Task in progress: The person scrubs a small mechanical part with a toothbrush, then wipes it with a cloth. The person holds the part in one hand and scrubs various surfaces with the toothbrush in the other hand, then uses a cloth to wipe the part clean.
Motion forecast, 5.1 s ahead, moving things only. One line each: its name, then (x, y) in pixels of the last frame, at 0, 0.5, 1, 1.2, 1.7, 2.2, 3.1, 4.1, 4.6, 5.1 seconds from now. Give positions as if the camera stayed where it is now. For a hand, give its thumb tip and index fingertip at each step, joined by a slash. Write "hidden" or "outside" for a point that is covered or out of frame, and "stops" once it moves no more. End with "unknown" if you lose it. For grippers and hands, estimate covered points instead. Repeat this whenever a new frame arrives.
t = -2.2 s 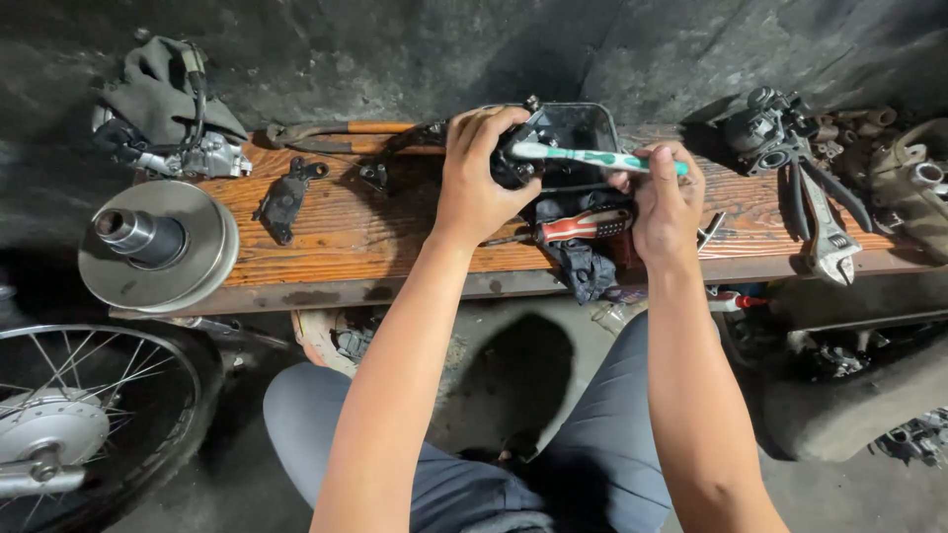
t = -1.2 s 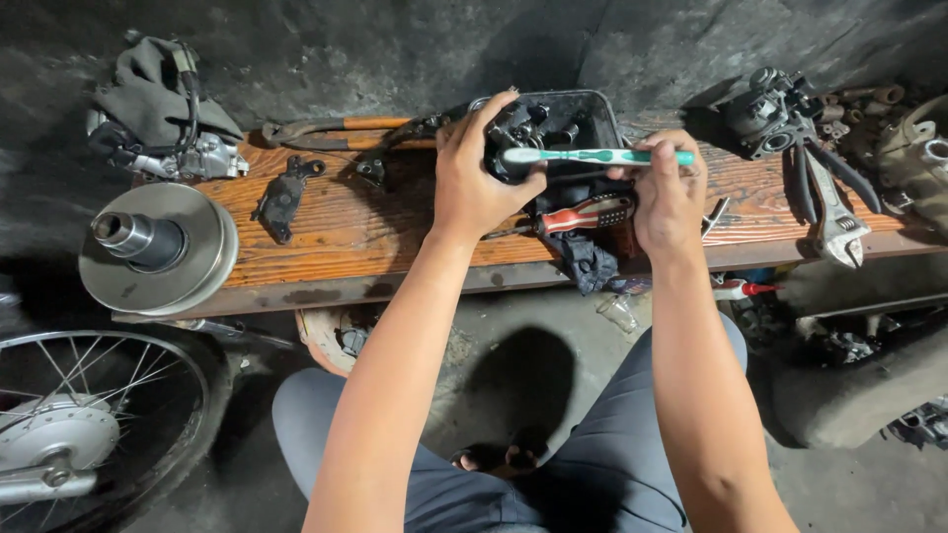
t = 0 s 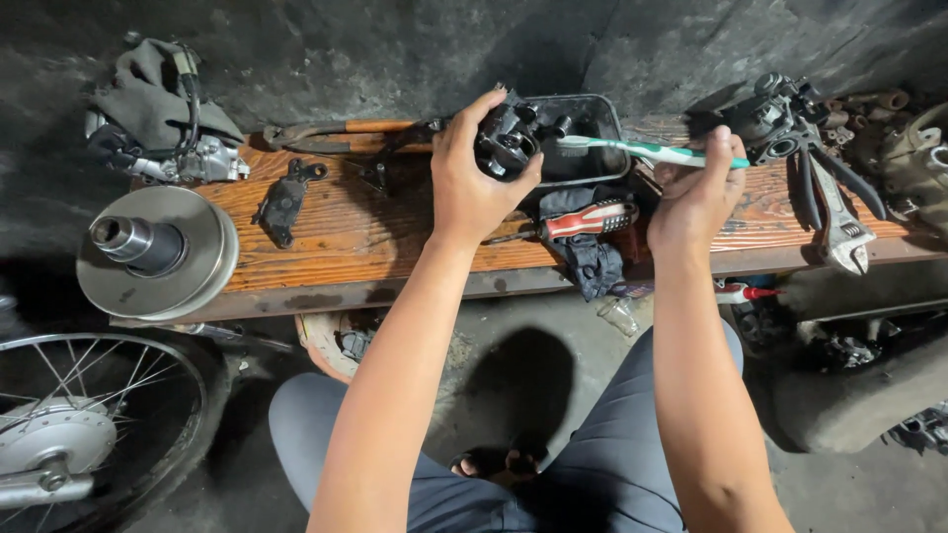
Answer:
green and white toothbrush: (652, 151) (635, 142) (559, 188) (559, 170) (583, 179) (590, 169) (571, 183) (631, 151) (584, 159) (570, 138)
black brake caliper: (511, 139) (517, 147) (517, 146) (519, 147) (521, 149) (492, 135) (513, 151) (515, 143) (517, 142) (511, 147)
left hand: (537, 155)/(503, 98) (545, 159)/(525, 97) (541, 154)/(517, 98) (548, 154)/(521, 102) (538, 152)/(514, 100) (513, 134)/(473, 90) (521, 138)/(513, 93) (495, 149)/(509, 98) (497, 160)/(507, 103) (495, 157)/(510, 99)
right hand: (726, 134)/(708, 151) (667, 142)/(665, 156) (560, 251)/(563, 217) (554, 228)/(564, 197) (581, 241)/(588, 206) (613, 178)/(605, 171) (599, 229)/(598, 220) (668, 171)/(658, 165) (631, 171)/(625, 152) (613, 157)/(606, 138)

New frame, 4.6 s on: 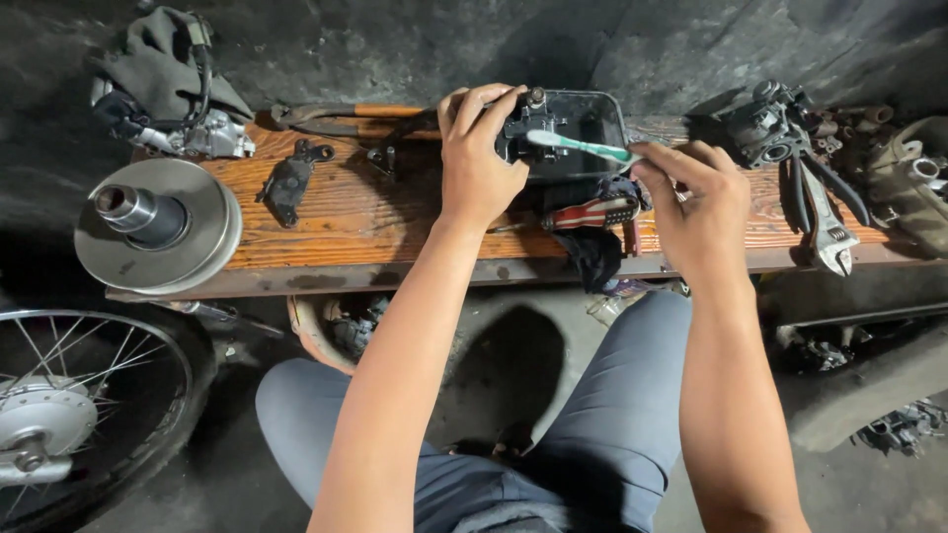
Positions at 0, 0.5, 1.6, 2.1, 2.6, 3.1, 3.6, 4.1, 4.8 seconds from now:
green and white toothbrush: (595, 150) (583, 128) (565, 167) (627, 139) (595, 125) (606, 123) (608, 120) (604, 124) (621, 131)
black brake caliper: (529, 130) (523, 135) (522, 128) (525, 124) (525, 140) (519, 134) (525, 136) (521, 121) (542, 88)
left hand: (507, 148)/(522, 91) (506, 145)/(526, 88) (503, 143)/(510, 85) (500, 146)/(515, 98) (506, 159)/(514, 102) (504, 152)/(502, 102) (524, 155)/(510, 98) (550, 154)/(500, 75) (577, 107)/(551, 42)
right hand: (641, 162)/(635, 144) (624, 148)/(618, 129) (605, 180)/(598, 162) (650, 147)/(648, 150) (620, 134)/(625, 124) (631, 130)/(638, 120) (632, 126)/(639, 121) (630, 131)/(637, 124) (630, 135)/(627, 124)

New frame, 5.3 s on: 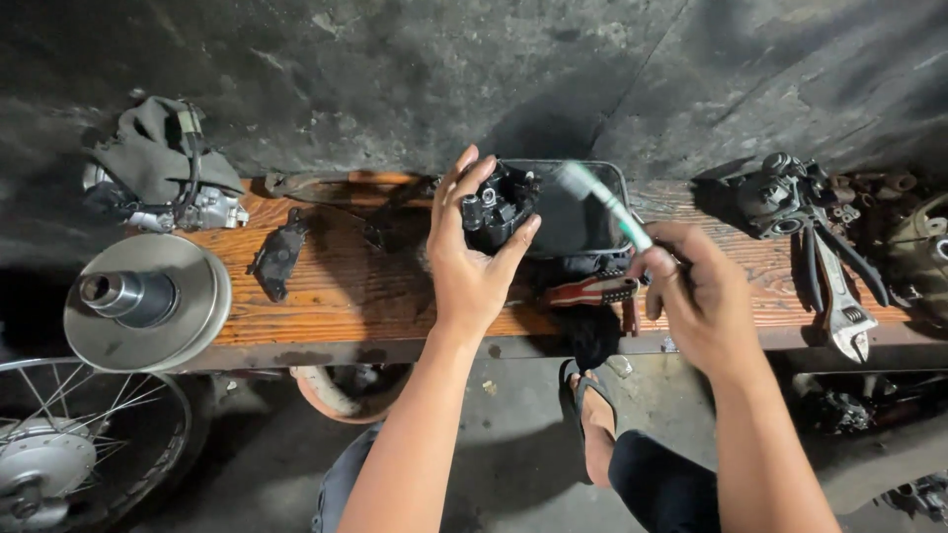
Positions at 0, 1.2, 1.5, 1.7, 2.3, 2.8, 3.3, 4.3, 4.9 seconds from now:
green and white toothbrush: (619, 216) (573, 208) (607, 222) (580, 230) (573, 241) (646, 215) (616, 218) (601, 222) (595, 218)
black brake caliper: (499, 207) (513, 216) (506, 215) (516, 214) (521, 212) (503, 206) (519, 204) (538, 193) (544, 199)
left hand: (535, 216)/(487, 159) (551, 227)/(514, 165) (545, 220)/(481, 157) (553, 224)/(489, 160) (562, 219)/(498, 157) (546, 209)/(479, 174) (523, 195)/(485, 164) (511, 181)/(507, 166) (507, 183)/(515, 167)
right hand: (655, 251)/(642, 232) (589, 241)/(596, 219) (629, 253)/(631, 237) (607, 262)/(612, 246) (594, 269)/(601, 257) (660, 235)/(665, 221) (627, 239)/(625, 226) (609, 264)/(618, 242) (609, 258)/(610, 240)

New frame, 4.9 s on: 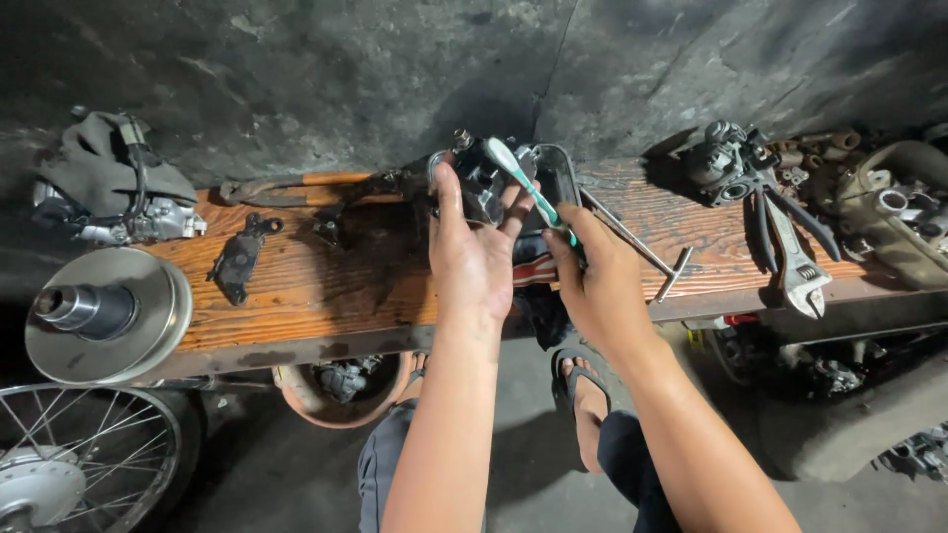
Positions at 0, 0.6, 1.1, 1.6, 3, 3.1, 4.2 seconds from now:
green and white toothbrush: (533, 192) (538, 188) (525, 209) (567, 197) (525, 201) (518, 205) (515, 209)
black brake caliper: (483, 178) (493, 173) (488, 177) (463, 178) (455, 186) (452, 185) (440, 179)
left hand: (441, 163)/(454, 150) (437, 163)/(469, 154) (433, 168)/(463, 159) (416, 169)/(434, 159) (431, 177)/(427, 166) (431, 176)/(432, 165) (387, 181)/(424, 167)
right hand: (549, 230)/(550, 213) (556, 224)/(553, 218) (538, 240)/(539, 232) (584, 208)/(593, 200) (549, 220)/(545, 205) (545, 226)/(543, 210) (540, 228)/(538, 208)

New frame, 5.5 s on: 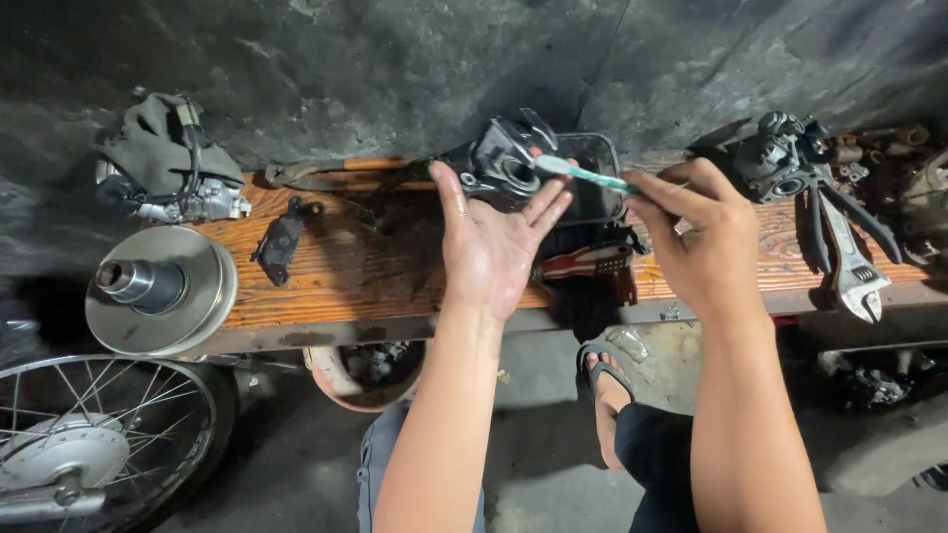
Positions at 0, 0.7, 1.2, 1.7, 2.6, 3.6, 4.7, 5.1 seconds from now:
green and white toothbrush: (598, 179) (594, 192) (616, 157) (591, 169) (590, 172) (612, 125) (603, 111) (607, 105)
black brake caliper: (501, 161) (510, 149) (512, 148) (514, 145) (520, 159) (528, 158) (517, 156) (517, 155)
left hand: (432, 163)/(499, 153) (481, 151)/(487, 149) (494, 155)/(499, 149) (488, 152)/(498, 142) (563, 199)/(522, 121) (552, 200)/(542, 129) (530, 212)/(534, 125) (534, 206)/(539, 141)
right hand: (627, 195)/(628, 176) (600, 200)/(603, 191) (634, 170)/(644, 148) (612, 181)/(620, 163) (619, 176)/(619, 160) (581, 155)/(572, 187) (559, 145)/(562, 163) (558, 146)/(551, 149)

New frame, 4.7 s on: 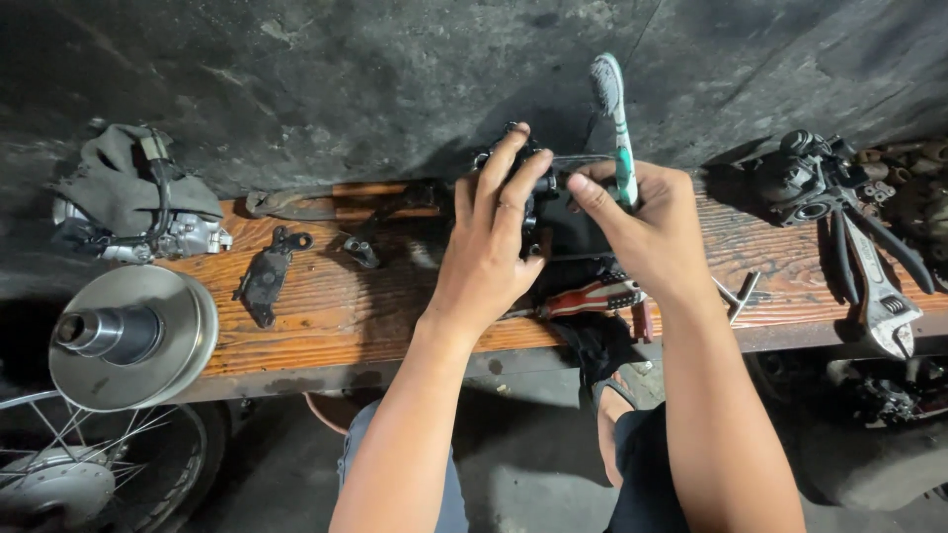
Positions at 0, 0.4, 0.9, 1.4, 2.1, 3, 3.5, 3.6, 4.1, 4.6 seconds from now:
green and white toothbrush: (621, 141) (625, 134) (634, 142) (645, 161) (642, 164) (651, 137) (649, 131) (652, 135) (656, 135) (644, 133)
left hand: (537, 244)/(544, 158) (542, 238)/(549, 175) (546, 201)/(458, 124) (561, 204)/(513, 139) (568, 202)/(522, 150) (558, 196)/(504, 157) (574, 200)/(520, 149) stops
right hand: (571, 178)/(574, 196) (571, 179)/(562, 180) (569, 185)/(567, 168) (575, 208)/(581, 166) (581, 194)/(580, 174) (580, 185)/(579, 161) (604, 170)/(594, 171) (598, 175)/(594, 171) (586, 199)/(597, 169) (588, 179)/(589, 161)

